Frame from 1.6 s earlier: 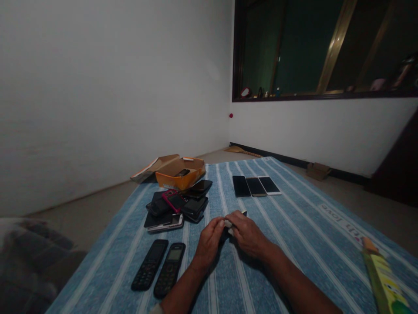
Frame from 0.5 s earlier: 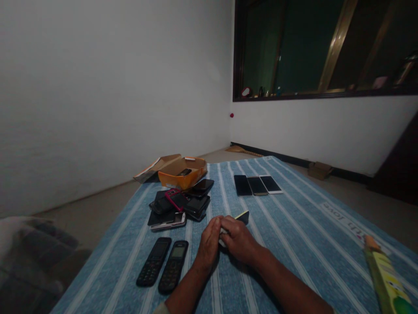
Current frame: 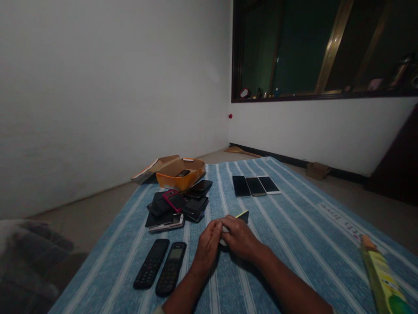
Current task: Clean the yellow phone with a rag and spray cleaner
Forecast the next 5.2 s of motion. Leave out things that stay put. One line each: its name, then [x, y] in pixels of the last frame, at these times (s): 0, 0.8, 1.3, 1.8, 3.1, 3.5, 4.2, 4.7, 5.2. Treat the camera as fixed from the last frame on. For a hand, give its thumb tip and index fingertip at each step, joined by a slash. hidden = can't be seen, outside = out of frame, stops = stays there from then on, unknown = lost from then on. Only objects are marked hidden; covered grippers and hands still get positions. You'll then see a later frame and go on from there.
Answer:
right hand: [223, 234]/[215, 232] [226, 233]/[221, 225] [226, 233]/[223, 225] [225, 233]/[222, 226] [224, 232]/[220, 227] [224, 231]/[220, 229] [227, 242]/[214, 227] [229, 227]/[218, 227] [229, 224]/[219, 223]

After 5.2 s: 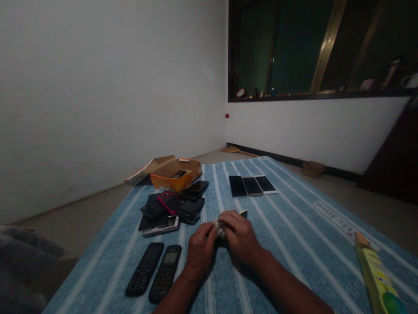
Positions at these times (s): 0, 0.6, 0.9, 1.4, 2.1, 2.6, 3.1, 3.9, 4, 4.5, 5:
small white rag: [220, 229] [218, 230] [218, 231] [217, 232] [218, 232] [217, 232] [217, 233] [217, 236] [217, 236] [221, 232] [239, 220]
left hand: [215, 227]/[220, 227] [216, 227]/[221, 225] [216, 228]/[221, 226] [217, 229]/[221, 227] [217, 231]/[220, 228] [217, 232]/[222, 229] [216, 237]/[221, 228] [216, 235]/[220, 236] [216, 235]/[220, 236] [217, 235]/[221, 238] [216, 233]/[219, 241]
right hand: [225, 226]/[215, 226] [223, 231]/[215, 233] [223, 230]/[217, 232] [221, 231]/[218, 232] [219, 233]/[218, 232] [218, 231]/[218, 232] [217, 235]/[219, 233] [215, 237]/[217, 235] [215, 238]/[217, 236] [221, 232]/[221, 232] [238, 219]/[235, 220]

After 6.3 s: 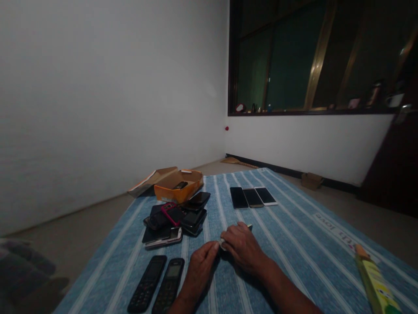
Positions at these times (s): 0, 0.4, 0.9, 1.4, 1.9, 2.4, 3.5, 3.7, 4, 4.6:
small white rag: [223, 244] [221, 242] [223, 246] [228, 241] [244, 230] [248, 226] [220, 248] [229, 244] [249, 233] [226, 245]
right hand: [223, 242]/[224, 246] [220, 241]/[221, 241] [221, 245]/[223, 247] [227, 238]/[226, 240] [243, 230]/[240, 233] [247, 224]/[245, 230] [219, 248]/[219, 246] [228, 242]/[228, 242] [246, 232]/[243, 234] [227, 243]/[227, 243]

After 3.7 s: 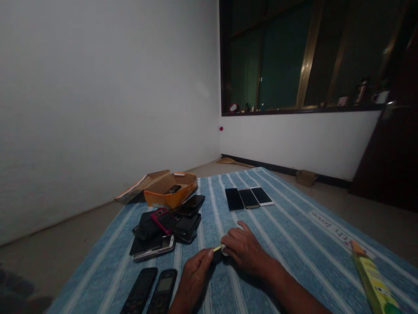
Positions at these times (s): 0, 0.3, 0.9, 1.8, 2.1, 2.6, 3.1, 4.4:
yellow smartphone: [223, 252] [229, 248] stops
small white rag: [225, 250] [245, 237] [222, 252] [241, 233] [239, 233] [219, 253] [242, 234] hidden
right hand: [223, 249]/[224, 249] [243, 236]/[239, 239] [223, 250]/[222, 250] [240, 231]/[235, 232] [236, 231]/[234, 232] [219, 250]/[220, 250] [242, 232]/[240, 237] [225, 251]/[220, 251]

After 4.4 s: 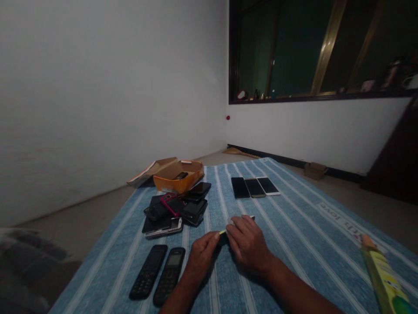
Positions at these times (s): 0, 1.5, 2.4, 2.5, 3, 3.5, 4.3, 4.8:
small white rag: hidden [227, 235] [250, 220] [249, 220] [238, 229] [225, 239] [239, 223] [246, 214]
right hand: [230, 234]/[225, 234] [231, 234]/[226, 237] [253, 220]/[248, 225] [251, 220]/[247, 226] [230, 236]/[224, 240] [228, 241]/[221, 240] [251, 227]/[244, 229] [249, 218]/[239, 211]

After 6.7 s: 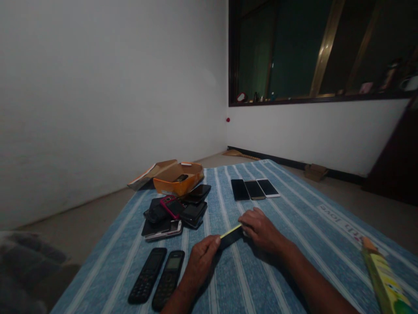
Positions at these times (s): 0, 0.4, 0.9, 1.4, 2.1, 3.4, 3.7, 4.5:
small white rag: hidden [222, 242] [227, 242] [233, 232] [220, 242] [247, 227] [245, 228] [219, 240]
right hand: [243, 227]/[239, 228] [224, 243]/[220, 245] [231, 241]/[224, 239] [233, 233]/[226, 226] [221, 244]/[218, 244] [249, 226]/[244, 228] [248, 226]/[244, 230] [223, 245]/[215, 238]

